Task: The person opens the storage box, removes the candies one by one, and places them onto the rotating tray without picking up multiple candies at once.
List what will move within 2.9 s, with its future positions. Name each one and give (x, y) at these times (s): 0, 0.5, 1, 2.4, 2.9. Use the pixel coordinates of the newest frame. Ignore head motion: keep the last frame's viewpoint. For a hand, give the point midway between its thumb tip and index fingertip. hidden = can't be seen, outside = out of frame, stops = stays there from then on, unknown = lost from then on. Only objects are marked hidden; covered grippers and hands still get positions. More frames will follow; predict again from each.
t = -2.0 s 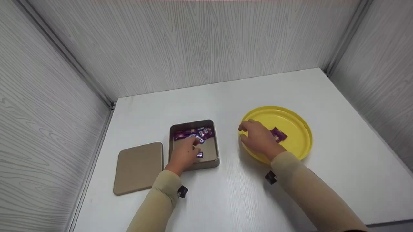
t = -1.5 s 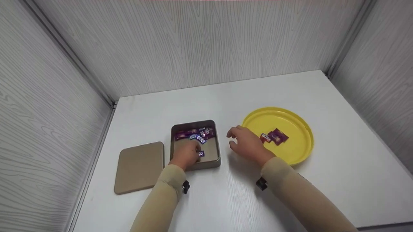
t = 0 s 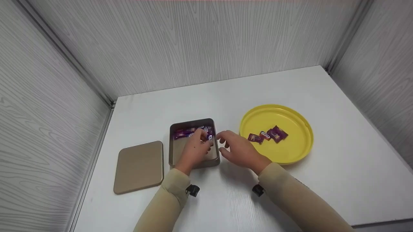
small dark blue candy with white label: (210, 137) (218, 139) (234, 139) hidden hidden
left hand: (207, 136) (221, 134) (227, 137) (209, 133) (197, 134)
right hand: (216, 141) (220, 143) (235, 139) (249, 132) (238, 132)

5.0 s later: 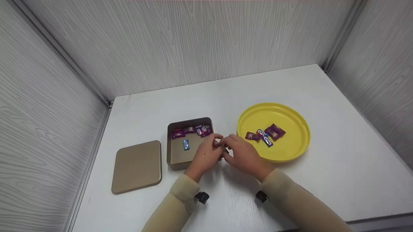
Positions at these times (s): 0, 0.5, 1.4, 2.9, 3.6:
small blue-purple candy with white label: (221, 146) (230, 144) (263, 135) hidden hidden
purple wrapped candy: (178, 135) (178, 135) (178, 135) hidden (190, 139)
left hand: (221, 138) (230, 140) (220, 138) (181, 134) (186, 137)
right hand: (219, 146) (229, 145) (262, 132) (243, 130) (236, 134)

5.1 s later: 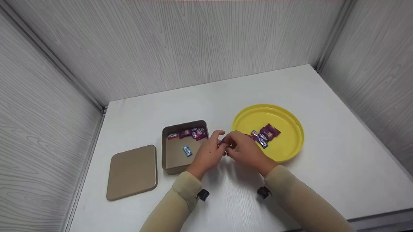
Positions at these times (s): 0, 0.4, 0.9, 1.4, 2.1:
purple wrapped candy: (223, 142) (235, 138) (255, 133) hidden hidden
left hand: (223, 135) (225, 135) (214, 136) (201, 134) (176, 134)
right hand: (223, 143) (235, 137) (254, 131) (253, 129) (247, 131)

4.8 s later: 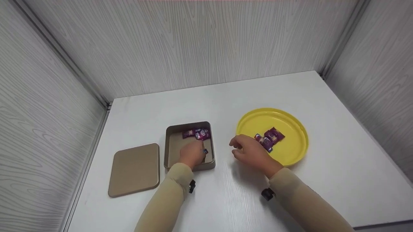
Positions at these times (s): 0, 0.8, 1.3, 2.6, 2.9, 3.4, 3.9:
small red and blue candy with white label: (205, 151) (212, 144) (220, 145) (265, 138) (265, 138) hidden hidden
left hand: (200, 150) (210, 137) (220, 139) (215, 139) (204, 138) (190, 141) (186, 146)
right hand: (229, 145) (220, 145) (220, 147) (263, 135) (263, 135) (255, 134) (250, 135)

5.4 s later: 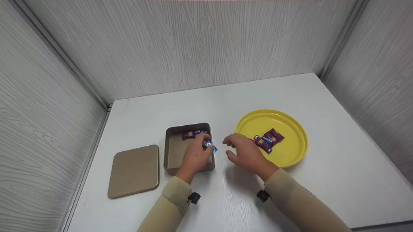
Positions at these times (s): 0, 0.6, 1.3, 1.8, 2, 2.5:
small light blue candy: (211, 147) (220, 147) (243, 148) (254, 155) stops
left hand: (208, 139) (219, 141) (215, 142) (208, 140) (201, 139) (191, 135)
right hand: (222, 145) (218, 148) (240, 145) (250, 143) stops

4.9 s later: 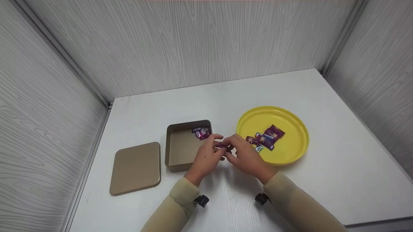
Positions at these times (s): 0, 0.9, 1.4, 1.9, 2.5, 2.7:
purple wrapped candy: (221, 146) (260, 130) (261, 130) (260, 129) hidden hidden
left hand: (222, 139) (206, 135) (198, 132) (199, 134) (194, 138) (195, 138)
right hand: (220, 146) (256, 130) (260, 128) (259, 129) (256, 130) (252, 131)

